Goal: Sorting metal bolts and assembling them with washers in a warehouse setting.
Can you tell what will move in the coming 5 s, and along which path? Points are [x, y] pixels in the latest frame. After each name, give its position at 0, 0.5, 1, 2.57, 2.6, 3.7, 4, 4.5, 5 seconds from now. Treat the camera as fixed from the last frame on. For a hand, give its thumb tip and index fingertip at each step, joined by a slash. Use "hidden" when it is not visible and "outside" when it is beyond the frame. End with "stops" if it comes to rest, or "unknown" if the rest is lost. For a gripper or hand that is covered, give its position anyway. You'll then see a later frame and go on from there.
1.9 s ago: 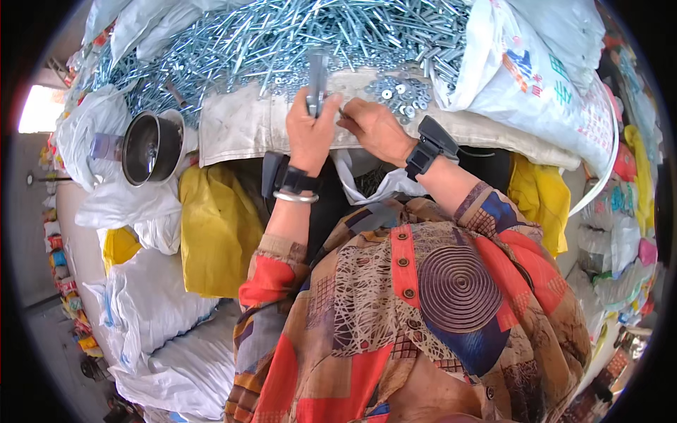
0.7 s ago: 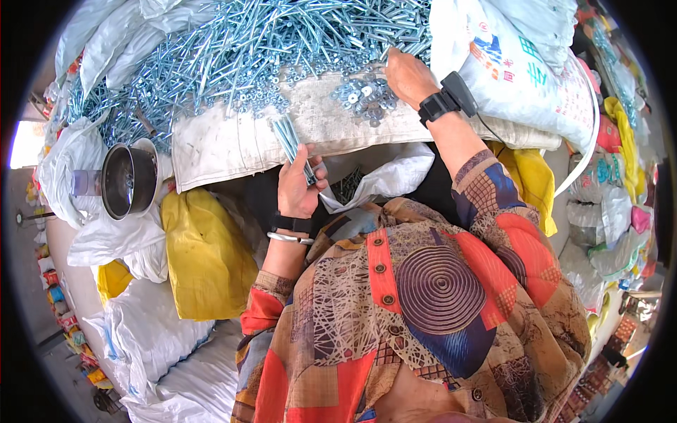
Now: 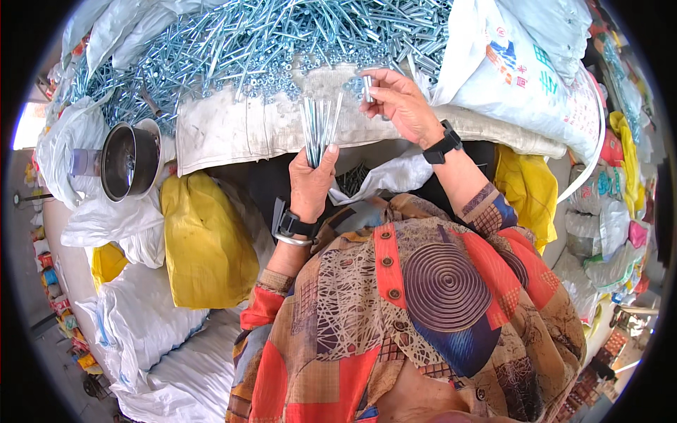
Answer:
bunch of long steel bolts: [318, 132] [332, 142] [282, 139] [258, 136] [258, 135] [295, 130] [295, 130] [287, 129] [287, 129]
long steel bolt: [335, 119] [357, 130] [312, 122] [282, 117] [282, 117] [319, 121] [319, 120] [312, 116] [312, 116]
short steel sleeve: [367, 89] [375, 97] [312, 133] [282, 129] [283, 128] [315, 130] [314, 130] [308, 127] [309, 127]
left hand: [335, 148]/[332, 159] [349, 162]/[343, 165] [304, 146]/[305, 157] [280, 138]/[281, 152] [279, 138]/[280, 152] [312, 143]/[305, 148] [314, 142]/[307, 145] [307, 140]/[301, 147] [307, 141]/[301, 148]
right hand: [373, 89]/[361, 77] [383, 92]/[378, 85] [345, 102]/[343, 97] [355, 86]/[352, 84] [355, 86]/[352, 83] [333, 99]/[330, 95] [333, 98]/[332, 90] [338, 88]/[336, 84] [332, 87]/[328, 73]

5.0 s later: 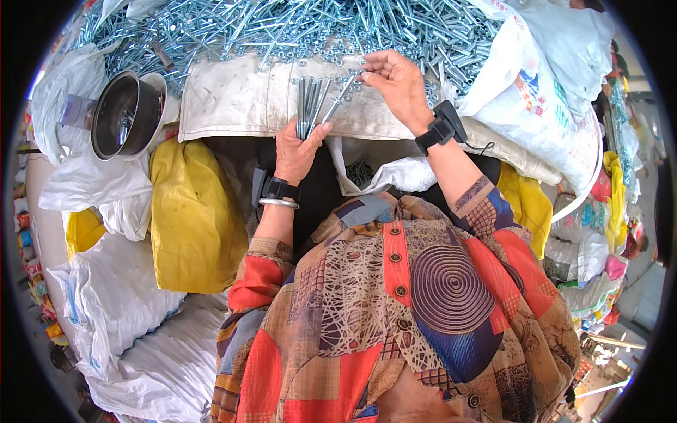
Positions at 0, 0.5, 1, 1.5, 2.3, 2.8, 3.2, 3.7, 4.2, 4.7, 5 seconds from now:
bunch of long steel bolts: [308, 109] [310, 109] [306, 112] [324, 116] [357, 56] [367, 62] [372, 64] [371, 64] [369, 62] [370, 58] [361, 52]
long steel bolt: [337, 100] [339, 104] [342, 111] [364, 119] [367, 94] hidden hidden hidden hidden hidden [366, 93]
short steel sleeve: [331, 111] [333, 113] [335, 118] [357, 130] hidden hidden hidden hidden hidden hidden hidden
left hand: [328, 125]/[318, 131] [328, 125]/[320, 130] [325, 128]/[316, 137] [342, 136]/[337, 147] [374, 78]/[366, 75] [380, 82]/[367, 74] [387, 84]/[365, 76] [385, 82]/[363, 78] [383, 80]/[360, 74] [384, 75]/[359, 73] [373, 68]/[347, 67]
right hand: [364, 76]/[364, 61] [363, 80]/[362, 65] [365, 85]/[365, 71] [388, 108]/[377, 104] [361, 100]/[359, 89] [349, 96]/[365, 85] [393, 82]/[382, 70] [397, 84]/[383, 67] [364, 103]/[371, 89] [361, 104]/[371, 96] [356, 101]/[369, 94]

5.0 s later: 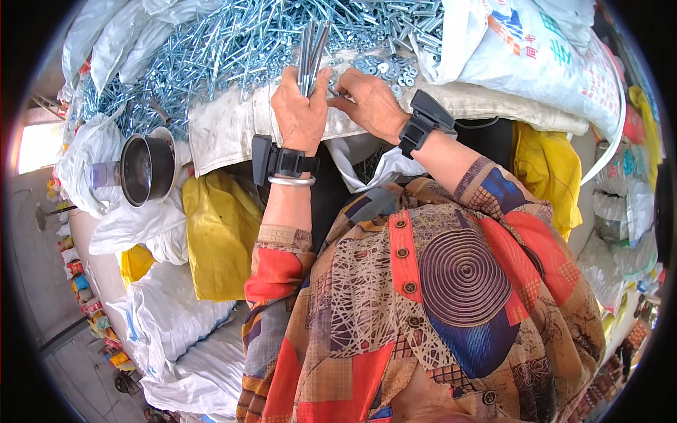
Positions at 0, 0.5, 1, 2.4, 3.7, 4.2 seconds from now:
bunch of long steel bolts: [311, 59] [319, 52] [330, 54] [320, 62] stops
left hand: [327, 70]/[306, 77] [336, 66]/[312, 72] [343, 69]/[318, 74] [337, 73]/[315, 77] stops

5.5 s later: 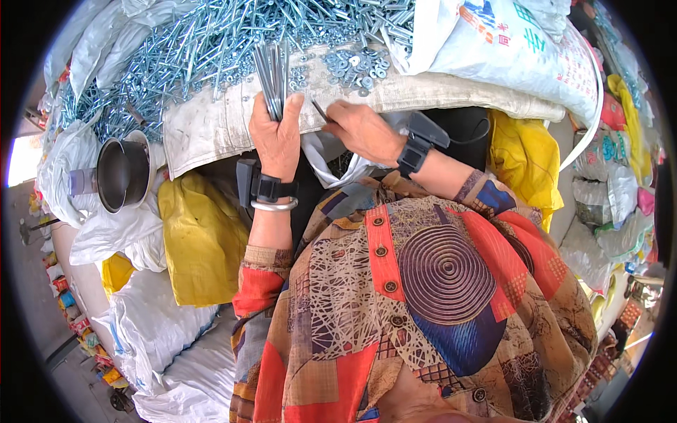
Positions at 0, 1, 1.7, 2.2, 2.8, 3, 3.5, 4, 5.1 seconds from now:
bunch of long steel bolts: [274, 82] [287, 126] [313, 134] [247, 132] [245, 135] [246, 135] [257, 130] [259, 129] [264, 129]
long steel bolt: hidden [324, 114] [345, 143] [282, 138] [275, 136] [277, 136] [289, 129] [291, 128] [296, 126]
short steel sleeve: hidden [361, 56] [355, 132] [280, 151] [274, 151] [276, 150] [286, 145] [287, 145] [293, 144]
left hand: [291, 92]/[288, 102] [312, 133]/[310, 144] [331, 150]/[318, 158] [258, 140]/[271, 158] [256, 142]/[268, 158] [261, 142]/[271, 155] [275, 138]/[281, 146] [277, 137]/[283, 145] [282, 136]/[286, 145]
right hand: [327, 130]/[333, 122] [368, 61]/[361, 60] [366, 122]/[357, 122] [339, 77]/[333, 74] [309, 82]/[310, 76] [312, 81]/[310, 74] [315, 76]/[305, 75] [316, 79]/[319, 77] [306, 96]/[300, 90]

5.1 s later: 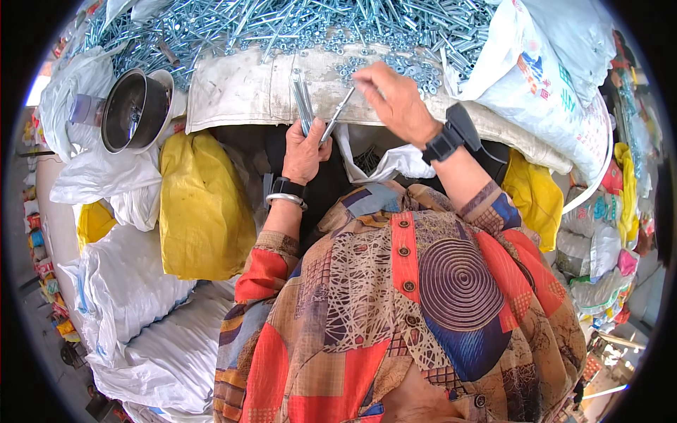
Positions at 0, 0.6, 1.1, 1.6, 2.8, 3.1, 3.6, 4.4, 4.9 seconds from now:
bunch of long steel bolts: [304, 107] [305, 103] [309, 109] [329, 119] [345, 107] [304, 96] [354, 36] stops
long steel bolt: [337, 114] [339, 108] [347, 115] [366, 130] [380, 123] [377, 109] [370, 71] hidden hidden
short steel sleeve: [329, 130] [331, 123] [335, 128] [352, 144] [370, 137] [367, 119] hidden hidden hidden
small steel washer: hidden hidden [364, 97] [358, 138] [376, 129] [376, 108] hidden hidden hidden
left hand: [321, 120]/[321, 130] [322, 115]/[322, 126] [330, 124]/[325, 131] [348, 136]/[340, 143] [359, 126]/[366, 136] [326, 97]/[325, 114] [374, 64]/[364, 58] [367, 61]/[346, 55] [371, 58]/[346, 57]
right hand: [365, 87]/[361, 80] [363, 71]/[361, 64] [369, 103]/[361, 99] [391, 112]/[382, 109] [379, 132]/[374, 134] [385, 108]/[377, 102] [367, 79]/[367, 71] [371, 80]/[367, 61] [369, 77]/[368, 63]

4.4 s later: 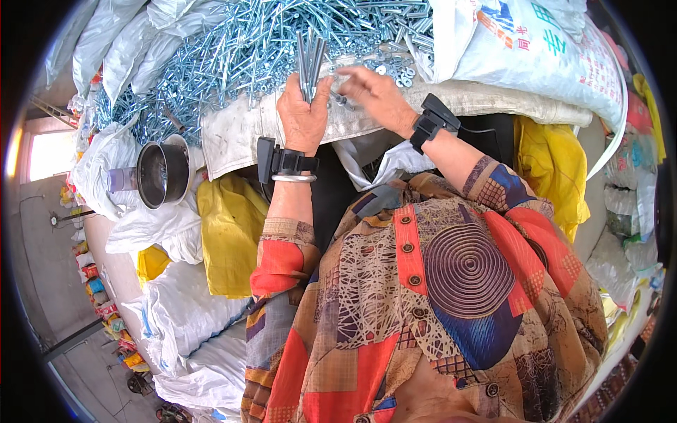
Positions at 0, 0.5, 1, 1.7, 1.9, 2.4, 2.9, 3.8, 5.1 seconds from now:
bunch of long steel bolts: [310, 69] [311, 67] [308, 64] [316, 63] [321, 61] [323, 56] [321, 60] [327, 60] [311, 108]
long steel bolt: hidden hidden [337, 95] [341, 94] [342, 93] hidden hidden hidden [368, 158]
left hand: [329, 80]/[311, 81] [331, 77]/[311, 83] [327, 75]/[308, 81] [335, 82]/[323, 81] [338, 79]/[325, 80] [338, 71]/[320, 79] [337, 75]/[317, 85] [339, 75]/[320, 84] [331, 118]/[323, 131]
right hand: [341, 96]/[335, 78] [339, 93]/[336, 79] [335, 104]/[341, 92] [339, 106]/[346, 92] [341, 98]/[348, 86] [336, 99]/[346, 83] [347, 76]/[338, 62] [358, 68]/[350, 53] [375, 164]/[380, 154]

